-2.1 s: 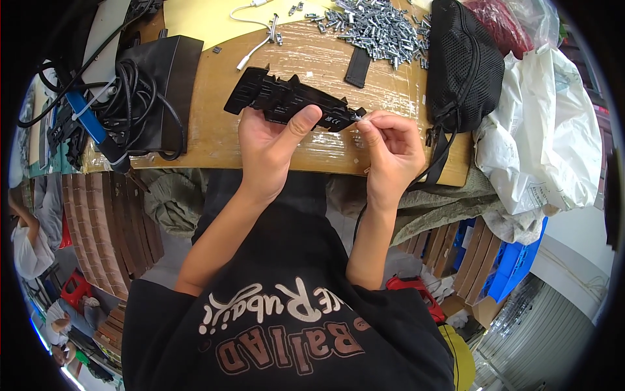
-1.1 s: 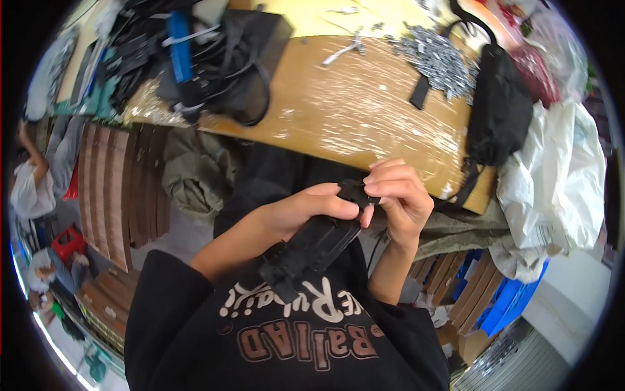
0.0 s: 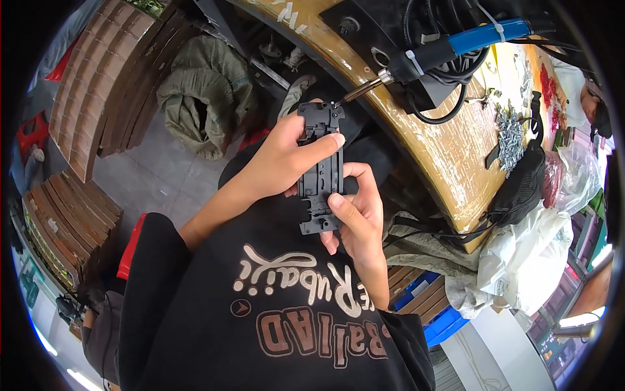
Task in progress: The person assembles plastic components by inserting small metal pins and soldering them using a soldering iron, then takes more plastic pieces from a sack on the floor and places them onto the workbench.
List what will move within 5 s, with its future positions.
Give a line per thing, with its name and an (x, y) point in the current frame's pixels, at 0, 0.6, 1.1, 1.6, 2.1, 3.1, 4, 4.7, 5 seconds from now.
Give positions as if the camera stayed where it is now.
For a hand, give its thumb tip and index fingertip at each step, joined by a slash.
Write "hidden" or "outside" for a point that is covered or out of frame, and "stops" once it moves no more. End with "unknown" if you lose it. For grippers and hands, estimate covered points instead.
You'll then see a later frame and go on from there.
black plastic chassis: (321, 168) (319, 168) (319, 167) (319, 160) (319, 159) (313, 157) (430, 281) (400, 266) hidden
small metal pin: (333, 105) (332, 103) (331, 102) (331, 96) (330, 93) (324, 93) hidden hidden hidden
left hand: (337, 140)/(330, 137) (338, 137)/(329, 134) (338, 136)/(328, 132) (339, 129)/(328, 128) (337, 129)/(328, 124) (332, 129)/(323, 121) (311, 123)/(299, 142) (305, 122)/(300, 145) (257, 75)/(275, 79)
right hand: (332, 193)/(340, 176) (332, 193)/(338, 177) (332, 191)/(336, 176) (332, 184)/(339, 169) (332, 185)/(338, 168) (327, 181)/(330, 166) (427, 273)/(423, 274) (398, 260)/(391, 263) (395, 251)/(394, 254)

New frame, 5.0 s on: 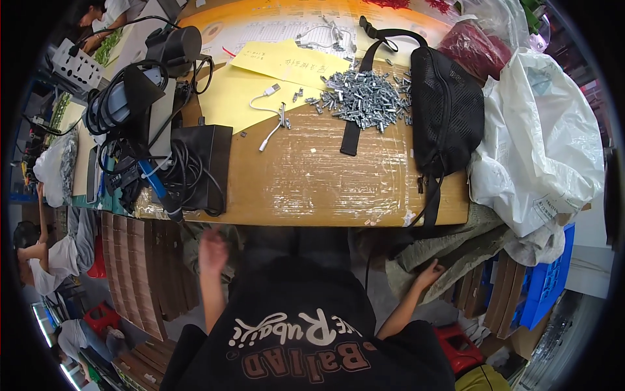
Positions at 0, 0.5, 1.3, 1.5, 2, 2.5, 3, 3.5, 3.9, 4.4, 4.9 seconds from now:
black plastic chassis: hidden hidden hidden (105, 167) (125, 271) (308, 180) (304, 175) (329, 137) (325, 140) stops
small metal pin: hidden hidden hidden (335, 92) hidden hidden hidden hidden (333, 96) (339, 107) hidden
left hand: (205, 232)/(215, 227) (109, 179)/(97, 178) (103, 175)/(105, 170) (99, 172)/(101, 167) (92, 261)/(95, 245) (289, 147)/(289, 141) (279, 147)/(280, 140) (322, 158)/(316, 145) (313, 161)/(312, 145) stops
right hand: (436, 262)/(440, 265) (431, 160)/(441, 149) (340, 97)/(348, 95) (344, 100)/(351, 98) (347, 97)/(356, 97) (315, 122)/(312, 112) (304, 147)/(300, 139) (348, 94)/(345, 85) (343, 108)/(342, 101) (345, 109)/(345, 102) (345, 106)/(347, 99)

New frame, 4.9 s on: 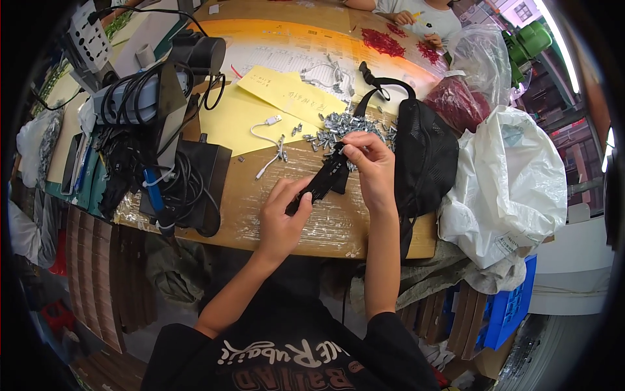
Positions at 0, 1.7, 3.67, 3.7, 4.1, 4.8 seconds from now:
left hand: (309, 197)/(308, 181) (307, 198)/(309, 179) (303, 200)/(306, 182) (303, 201)/(306, 182) (303, 204)/(307, 185) (304, 209)/(311, 188)
right hand: (345, 150)/(347, 143) (344, 149)/(345, 145) (344, 156)/(348, 150) (344, 156)/(348, 150) (343, 156)/(346, 152) (350, 163)/(354, 158)

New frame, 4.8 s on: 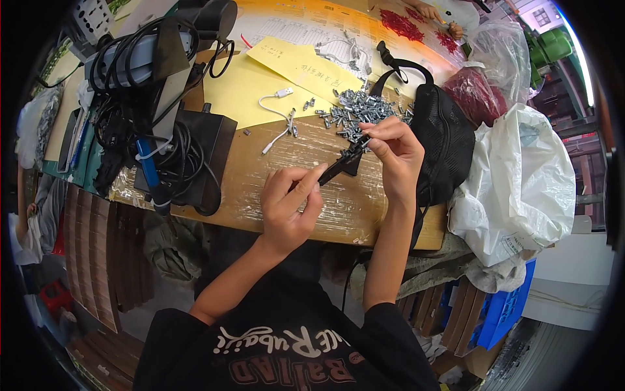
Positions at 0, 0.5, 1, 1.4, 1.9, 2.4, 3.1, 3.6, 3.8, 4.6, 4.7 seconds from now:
black plastic chassis: (334, 170) (333, 170) (331, 170) (327, 166) (328, 167) (327, 199) (327, 221) (327, 222) (321, 232) (205, 278) (202, 276)
small metal pin: (366, 141) (366, 140) (359, 137) (355, 137) hidden hidden hidden hidden hidden (196, 242) (194, 238)
left hand: (314, 189)/(323, 166) (313, 189)/(322, 166) (315, 186)/(322, 165) (310, 184)/(318, 163) (310, 185)/(317, 166) (333, 185)/(325, 183) (335, 202)/(329, 205) (334, 201)/(329, 203) (333, 210)/(333, 213) (211, 256)/(202, 248) (205, 252)/(195, 243)
right hand: (368, 142)/(372, 137) (368, 141)/(373, 137) (362, 137)/(367, 132) (357, 136)/(349, 126) (358, 138)/(350, 135) (345, 166)/(340, 161) (343, 194)/(338, 189) (343, 194)/(337, 190) (353, 206)/(344, 203) (226, 271)/(224, 263) (216, 279)/(221, 274)

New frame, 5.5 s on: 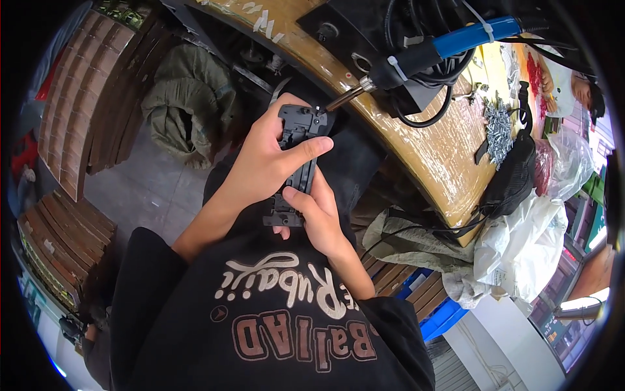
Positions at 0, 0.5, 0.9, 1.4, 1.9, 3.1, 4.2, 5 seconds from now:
black plastic chassis: (296, 166) (294, 170) (296, 164) (296, 162) (294, 169) (429, 271) hidden hidden
left hand: (328, 143)/(311, 124) (330, 145)/(313, 126) (330, 139)/(313, 120) (329, 138)/(312, 119) (326, 145)/(310, 125) (303, 128)/(303, 138) (306, 128)/(306, 137) unknown

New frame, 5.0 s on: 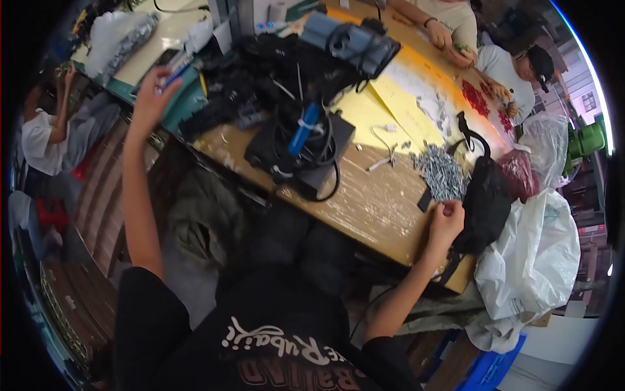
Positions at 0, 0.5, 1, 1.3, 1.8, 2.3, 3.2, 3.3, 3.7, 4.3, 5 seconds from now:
black plastic chassis: hidden (270, 58) (243, 41) (127, 117) (406, 204) (412, 206) (402, 196) (404, 198) (406, 201) (401, 197) (404, 182)
left hand: (178, 83)/(171, 75) (248, 64)/(276, 37) (242, 40)/(247, 27) (156, 103)/(159, 90) (414, 217)/(411, 185) (418, 225)/(416, 187) (414, 210)/(410, 205) (415, 211)/(411, 206) (414, 215)/(412, 212) (412, 216)/(409, 209) (416, 197)/(410, 187)
right hand: (442, 206)/(445, 204) (440, 213)/(443, 212) (433, 209)/(438, 206) (436, 212)/(440, 209) (418, 208)/(425, 206) (417, 213)/(424, 210) (411, 219)/(421, 219) (411, 219)/(421, 219) (408, 221)/(417, 223) (407, 223)/(414, 220) (421, 214)/(428, 210)

